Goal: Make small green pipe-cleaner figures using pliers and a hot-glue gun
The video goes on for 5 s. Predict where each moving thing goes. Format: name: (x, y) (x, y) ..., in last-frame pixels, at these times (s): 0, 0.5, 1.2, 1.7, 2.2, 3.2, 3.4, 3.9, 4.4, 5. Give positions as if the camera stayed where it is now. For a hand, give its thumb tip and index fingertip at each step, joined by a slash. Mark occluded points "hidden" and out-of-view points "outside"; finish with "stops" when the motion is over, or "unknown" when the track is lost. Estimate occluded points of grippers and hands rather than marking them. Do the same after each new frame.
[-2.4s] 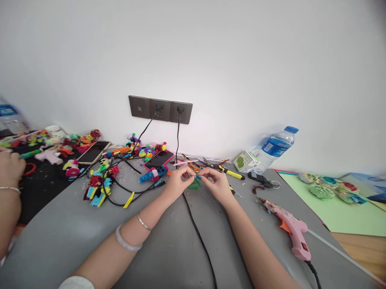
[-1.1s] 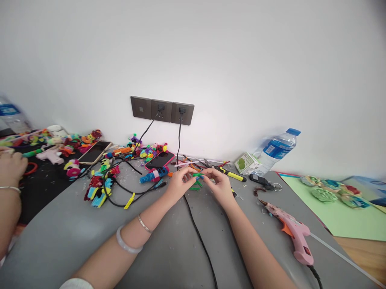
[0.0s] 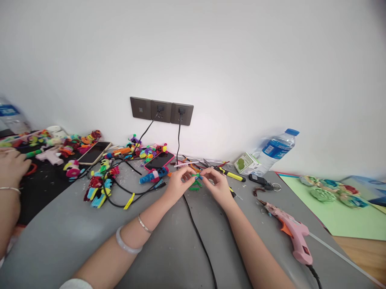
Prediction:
left hand: (196, 177)/(196, 176) (195, 177)/(196, 176) (195, 177)/(194, 175) (194, 176)/(194, 175) (195, 177)/(195, 175) (193, 177)/(195, 176) (193, 176)/(194, 172) (185, 174)/(182, 171) (189, 179)/(188, 177) (198, 184)/(196, 186)

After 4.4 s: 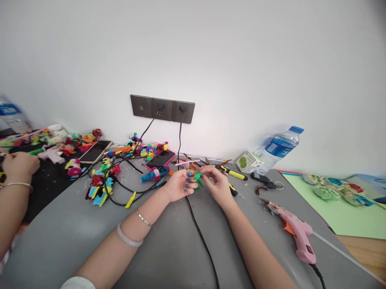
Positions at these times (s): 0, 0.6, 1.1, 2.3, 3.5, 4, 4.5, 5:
pink hot-glue gun: (298, 228) (298, 228) (298, 228) (298, 228) hidden (293, 205) (243, 192) (232, 192)
left hand: (191, 178)/(190, 175) (199, 182)/(197, 184) (197, 177)/(195, 176) (198, 175)/(196, 171) (196, 178)/(196, 175) (196, 175)/(193, 171) (194, 174)/(194, 171) (198, 177)/(198, 174)

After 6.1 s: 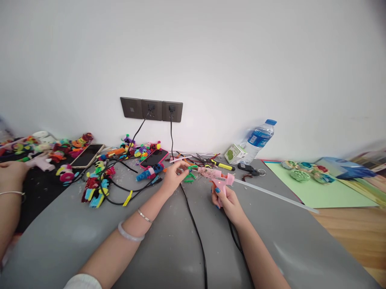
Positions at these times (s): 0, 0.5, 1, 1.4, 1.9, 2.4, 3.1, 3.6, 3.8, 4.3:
small green pipe-cleaner figure: (192, 168) (192, 167) (191, 166) (191, 166) (190, 165) (189, 165) (187, 162) (188, 163) (189, 164) (192, 167)
pink hot-glue gun: (220, 179) (221, 178) (222, 177) (231, 176) (282, 195) (276, 201) (270, 199) stops
left hand: (188, 170)/(189, 168) (187, 169)/(188, 167) (186, 169)/(187, 167) (186, 169)/(187, 166) (186, 168)/(187, 166) (185, 168)/(186, 165) (183, 166)/(184, 163) (184, 166)/(184, 164) (185, 167)/(185, 165) (188, 170)/(188, 167)
right hand: (216, 187)/(213, 195) (216, 186)/(216, 197) (216, 186)/(216, 196) (226, 183)/(217, 184) (269, 201)/(262, 200) (269, 206)/(276, 210) (193, 174)/(192, 177) (197, 171)/(196, 173) (203, 164)/(203, 165) (199, 163)/(199, 165)

